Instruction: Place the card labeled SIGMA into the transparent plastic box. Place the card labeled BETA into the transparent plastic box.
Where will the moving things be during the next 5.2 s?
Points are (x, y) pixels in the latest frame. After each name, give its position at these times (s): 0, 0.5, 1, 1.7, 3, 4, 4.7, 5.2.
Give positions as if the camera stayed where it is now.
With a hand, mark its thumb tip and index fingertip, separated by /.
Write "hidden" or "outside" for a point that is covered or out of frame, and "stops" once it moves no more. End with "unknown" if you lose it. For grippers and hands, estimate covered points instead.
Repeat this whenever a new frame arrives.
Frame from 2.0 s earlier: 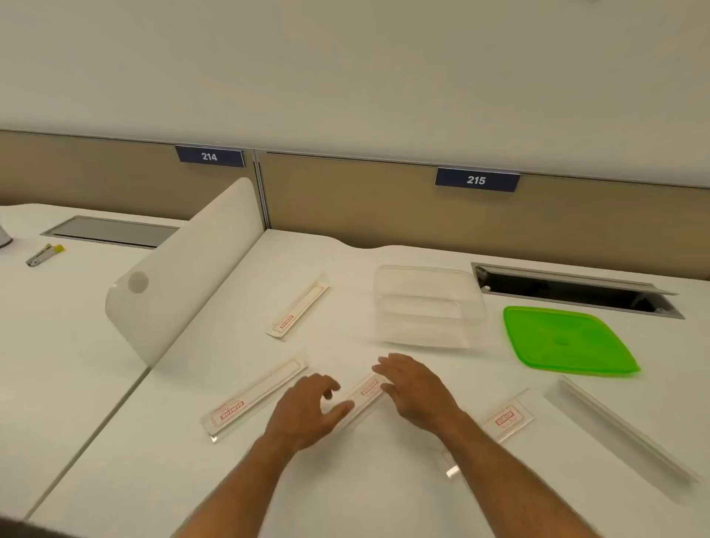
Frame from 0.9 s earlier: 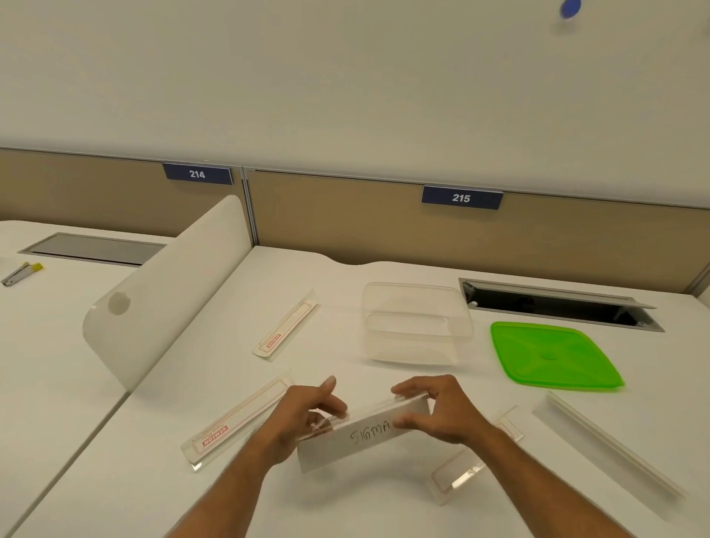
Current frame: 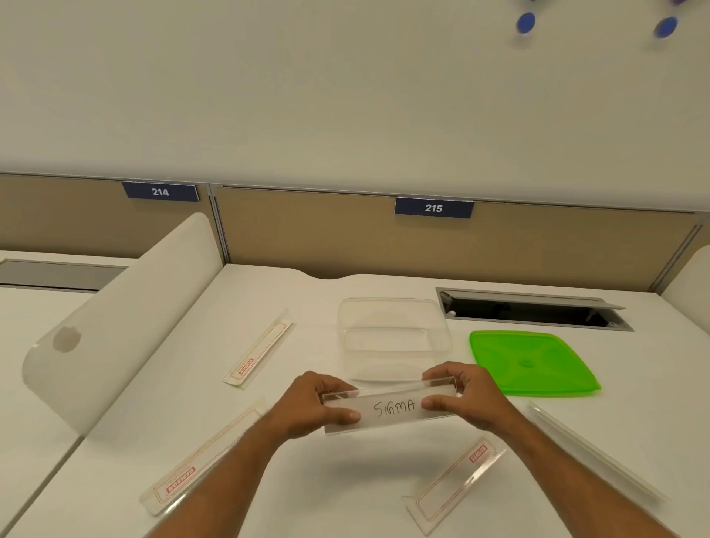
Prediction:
SIGMA card in clear holder: (390, 407) (406, 336) (397, 327) (390, 339) stops
BETA card in clear holder: (456, 483) (456, 483) (456, 483) (456, 483) (456, 483) (454, 476) (445, 438) (440, 411)
left hand: (359, 420)/(358, 396) (374, 339)/(371, 317) (370, 329)/(370, 311) (357, 336)/(360, 325) (400, 345)/(372, 304) (466, 481)/(443, 444) (435, 466)/(429, 419) (410, 448)/(423, 405)
right hand: (421, 408)/(425, 381) (427, 342)/(426, 320) (418, 330)/(418, 317) (412, 339)/(414, 328) (421, 339)/(444, 297) (483, 457)/(475, 443) (473, 461)/(458, 410) (444, 453)/(455, 408)

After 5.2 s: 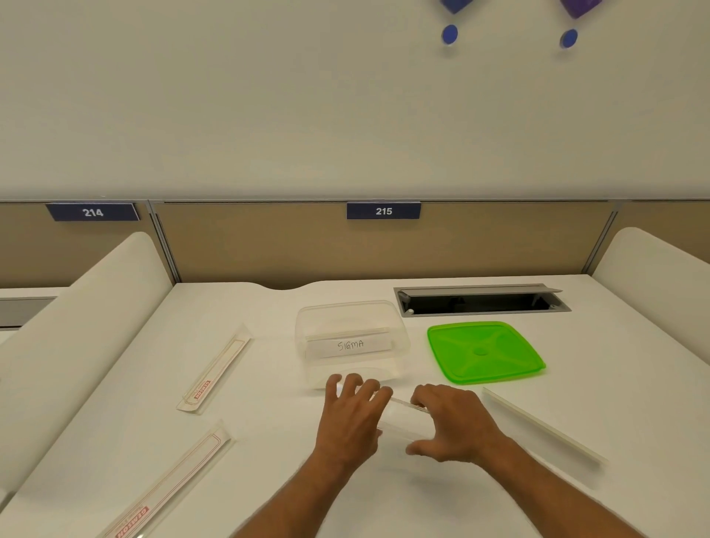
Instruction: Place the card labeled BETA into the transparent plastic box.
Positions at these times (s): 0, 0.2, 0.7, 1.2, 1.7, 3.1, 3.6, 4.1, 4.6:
BETA card in clear holder: (404, 408) (403, 411) (396, 437) (398, 384) (388, 360) (354, 355) (354, 362) stops
left hand: (373, 450)/(383, 405) (355, 427)/(375, 405) (393, 422)/(391, 406) (392, 437)/(369, 380) (353, 390)/(345, 360) (314, 353)/(322, 345) (311, 354)/(320, 351) (325, 348)/(329, 333) (333, 343)/(308, 304)
right hand: (405, 450)/(414, 404) (394, 432)/(403, 396) (407, 382)/(391, 378) (428, 362)/(423, 356) (421, 356)/(424, 334) (389, 350)/(384, 344) (389, 350)/(379, 348) (362, 335)/(363, 323) (351, 339)/(370, 297)

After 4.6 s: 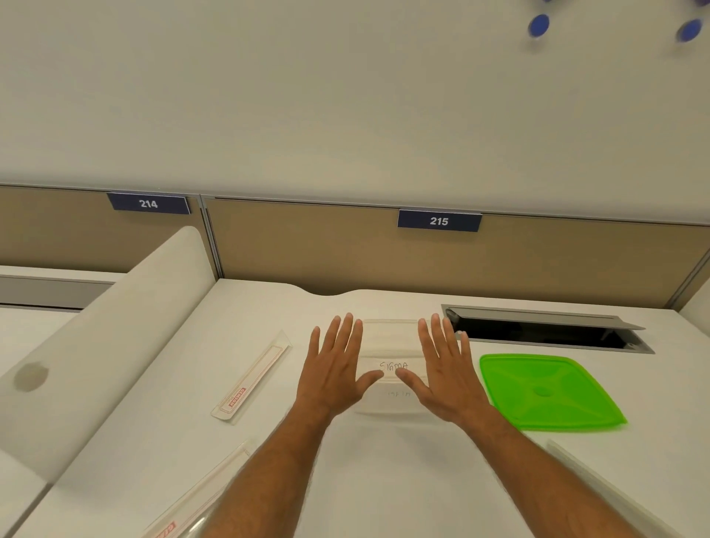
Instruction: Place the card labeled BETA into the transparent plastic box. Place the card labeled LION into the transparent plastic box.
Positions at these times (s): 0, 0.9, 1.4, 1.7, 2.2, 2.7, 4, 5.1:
LION card in clear holder: (195, 501) (195, 501) (195, 501) (228, 473) (248, 474) (277, 471) (396, 381) (396, 362)
left hand: (380, 368)/(355, 321) (285, 420)/(248, 366) (227, 464)/(190, 415) (212, 505)/(195, 465) (218, 493)/(217, 478) (259, 468)/(262, 460) (363, 389)/(360, 366) (362, 361)/(362, 346)
right hand: (401, 368)/(424, 320) (312, 425)/(329, 360) (250, 469)/(255, 400) (240, 486)/(228, 437) (266, 454)/(247, 446) (300, 489)/(288, 438) (430, 383)/(435, 365) (423, 361)/(428, 352)

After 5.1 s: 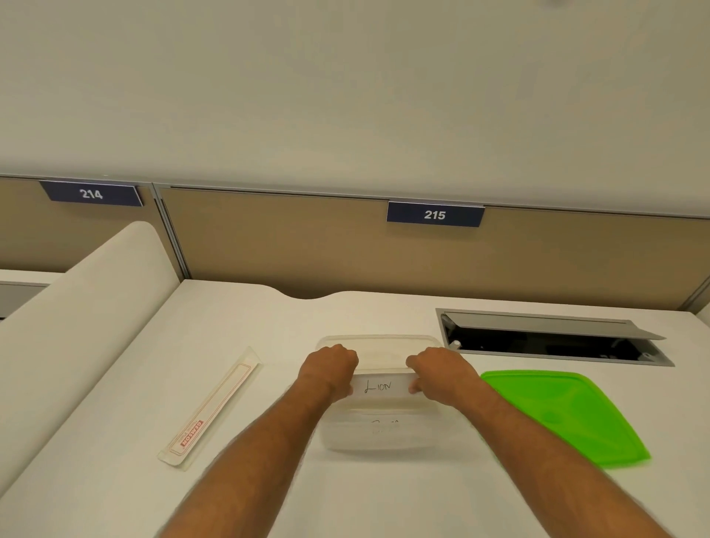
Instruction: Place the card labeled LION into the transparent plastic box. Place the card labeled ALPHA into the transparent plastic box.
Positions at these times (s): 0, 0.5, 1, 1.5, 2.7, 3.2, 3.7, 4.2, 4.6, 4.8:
LION card in clear holder: (383, 386) (382, 392) (379, 393) (384, 410) stops
ALPHA card in clear holder: hidden hidden hidden hidden (205, 396) (209, 400) (204, 410) (199, 430) (218, 434) (238, 416)
left hand: (342, 386)/(343, 365) (339, 385)/(342, 370) (360, 378)/(354, 360) (337, 380)/(305, 331) (210, 406)/(194, 393) (197, 403)/(201, 393) (191, 400)/(204, 402) (190, 387)/(189, 407) (199, 381)/(200, 417) (205, 386)/(218, 406)
right hand: (414, 384)/(420, 372) (416, 386)/(417, 374) (394, 378)/(396, 355) (347, 390)/(366, 333) (226, 403)/(219, 359) (238, 406)/(218, 367) (244, 398)/(222, 363) (240, 414)/(232, 375) (256, 420)/(270, 379) (278, 400)/(299, 351)

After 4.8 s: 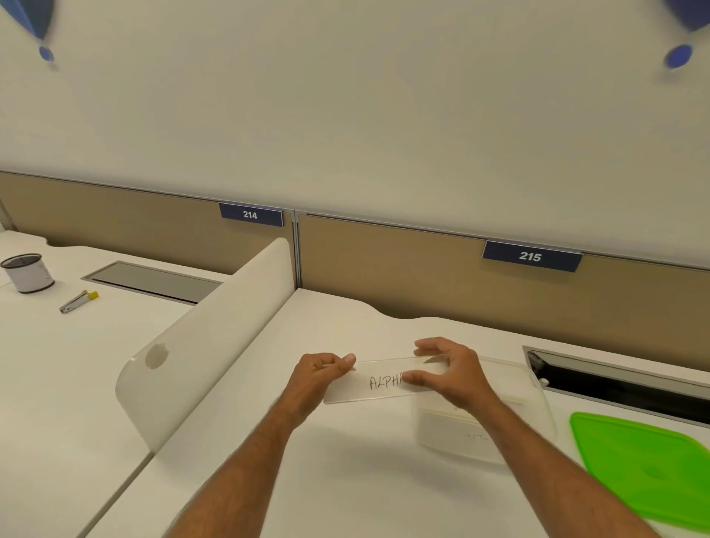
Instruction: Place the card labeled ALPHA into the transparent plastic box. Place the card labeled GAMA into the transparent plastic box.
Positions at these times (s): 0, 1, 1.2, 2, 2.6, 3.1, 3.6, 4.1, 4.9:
ALPHA card in clear holder: (383, 380) (490, 393) (493, 390) (477, 425) (477, 427) (487, 443) stops
left hand: (354, 357)/(353, 379) (449, 376)/(450, 366) (454, 376)/(453, 364) (436, 415)/(439, 400) (437, 416)/(439, 402) (482, 402)/(464, 356) (500, 436)/(473, 370) (587, 487)/(555, 408) outside/(693, 517)
right hand: (404, 380)/(416, 349) (511, 405)/(517, 383) (514, 402)/(516, 381) (508, 431)/(500, 415) (501, 426)/(494, 408) (500, 397)/(522, 360) (512, 434)/(549, 385) (620, 490)/(667, 443) outside

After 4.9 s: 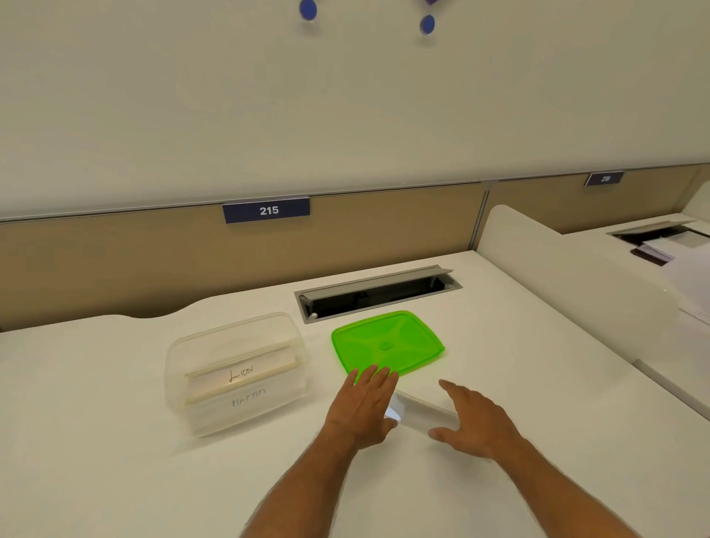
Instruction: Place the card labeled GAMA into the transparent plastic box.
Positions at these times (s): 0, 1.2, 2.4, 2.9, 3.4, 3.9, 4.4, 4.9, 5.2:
GAMA card in clear holder: (422, 412) (383, 416) (244, 450) (252, 391) (201, 386) (204, 356) (209, 349) (211, 353) (211, 354)
left hand: (395, 416)/(393, 368) (367, 427)/(377, 380) (308, 411)/(301, 360) (254, 404)/(252, 378) (210, 400)/(208, 371) (202, 377)/(200, 344) (197, 374)/(203, 352) (193, 377)/(197, 364) (188, 376)/(196, 364)
right hand: (431, 430)/(442, 378) (401, 434)/(406, 420) (333, 366)/(324, 356) (348, 351)/(346, 337) (304, 374)/(310, 338) (281, 355)/(283, 325) (280, 349)/(273, 328) (284, 349)/(283, 342) (284, 344)/(282, 341)

